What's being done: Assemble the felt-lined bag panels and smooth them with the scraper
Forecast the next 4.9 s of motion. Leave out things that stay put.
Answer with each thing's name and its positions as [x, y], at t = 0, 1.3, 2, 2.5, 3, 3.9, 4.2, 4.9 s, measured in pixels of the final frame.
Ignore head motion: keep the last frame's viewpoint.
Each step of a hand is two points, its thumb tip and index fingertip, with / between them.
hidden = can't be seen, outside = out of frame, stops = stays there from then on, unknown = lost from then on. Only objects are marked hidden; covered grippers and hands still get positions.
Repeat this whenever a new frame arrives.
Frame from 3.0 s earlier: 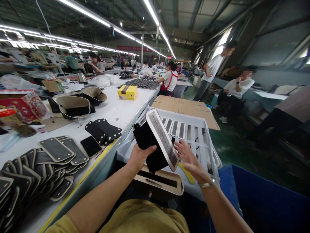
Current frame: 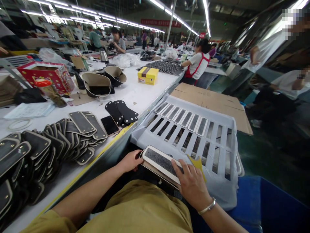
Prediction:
black bag lining with cream-edged felt base: [162, 163] [164, 164] [163, 166] [170, 172] [171, 169] stops
black bag shell with cream rim: [159, 175] [164, 170] [165, 171] [172, 179] [173, 174] stops
left hand: [143, 159]/[144, 153] [141, 156]/[146, 148] [153, 166]/[156, 154] [151, 173]/[155, 172] [149, 172]/[151, 174] [171, 189]/[170, 187] [171, 188]/[170, 187] [169, 187]/[171, 186]
right hand: [182, 179]/[174, 161] [181, 180]/[172, 162] [174, 184]/[170, 163] [190, 169]/[190, 166] [191, 178]/[193, 180] [193, 186]/[187, 170] [190, 176]/[185, 169] [200, 190]/[195, 172]

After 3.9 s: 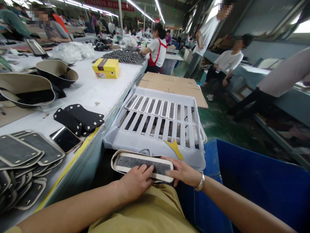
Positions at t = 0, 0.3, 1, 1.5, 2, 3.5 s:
black bag shell with cream rim: [142, 170] [142, 169] [143, 169] [141, 168] [142, 167] [148, 166]
left hand: [149, 183]/[149, 181] [149, 182]/[148, 180] [147, 181]/[149, 179] [145, 181]/[148, 180] [153, 191]/[165, 171] [155, 179]/[162, 170]
right hand: [166, 172]/[160, 158] [162, 164]/[159, 158] [173, 173]/[167, 158] [170, 169]/[172, 167] [171, 168]/[174, 174] [139, 164]/[136, 161]

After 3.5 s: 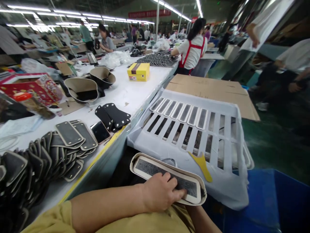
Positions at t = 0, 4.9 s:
black bag lining with cream-edged felt base: [167, 177] [159, 174]
black bag shell with cream rim: [168, 180] [159, 177]
left hand: [175, 199]/[185, 191] [182, 200]/[189, 198]

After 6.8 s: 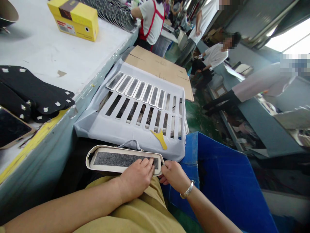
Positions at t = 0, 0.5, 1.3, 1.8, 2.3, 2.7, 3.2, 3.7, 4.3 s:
right hand: [161, 168]/[160, 172] [161, 167]/[161, 171] [165, 159]/[161, 168] [163, 158]/[161, 168] [158, 162]/[161, 169] [162, 161]/[163, 170] [161, 160]/[163, 170] [162, 165]/[161, 167] [161, 163]/[160, 165]

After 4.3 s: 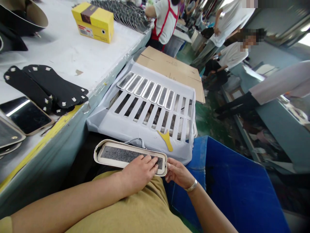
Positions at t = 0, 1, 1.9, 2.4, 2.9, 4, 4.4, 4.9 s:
black bag lining with cream-edged felt base: [131, 157] [131, 156] [131, 157] [131, 157] [130, 157] [137, 160] [140, 160] [141, 162]
black bag shell with cream rim: [131, 159] [131, 159] [131, 159] [130, 159] [130, 159] [136, 163] [139, 163] [140, 165]
left hand: [153, 174]/[158, 167] [153, 173]/[158, 166] [153, 174]/[158, 167] [153, 174]/[158, 167] [153, 173]/[159, 166] [100, 147]/[98, 158] [102, 147]/[100, 156] [107, 150]/[102, 159]
right hand: [166, 163]/[165, 166] [164, 163]/[164, 170] [166, 162]/[164, 169] [164, 164]/[164, 168] [159, 163]/[164, 168] stops

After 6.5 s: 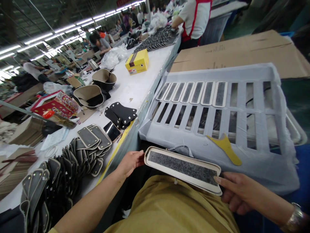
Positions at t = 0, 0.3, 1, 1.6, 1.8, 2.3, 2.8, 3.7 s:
black bag lining with cream-edged felt base: [183, 169] [182, 169] [183, 170] [183, 169] [181, 169] [181, 169] [179, 167] [175, 170]
black bag shell with cream rim: [183, 172] [182, 171] [183, 172] [183, 172] [181, 172] [182, 168] [179, 167] [174, 181]
right hand: [211, 176]/[217, 188] [209, 177]/[217, 188] [210, 179]/[217, 188] [207, 178]/[216, 188] [207, 179]/[216, 188] [210, 180]/[219, 189] [208, 175]/[218, 185] [212, 179]/[221, 180]

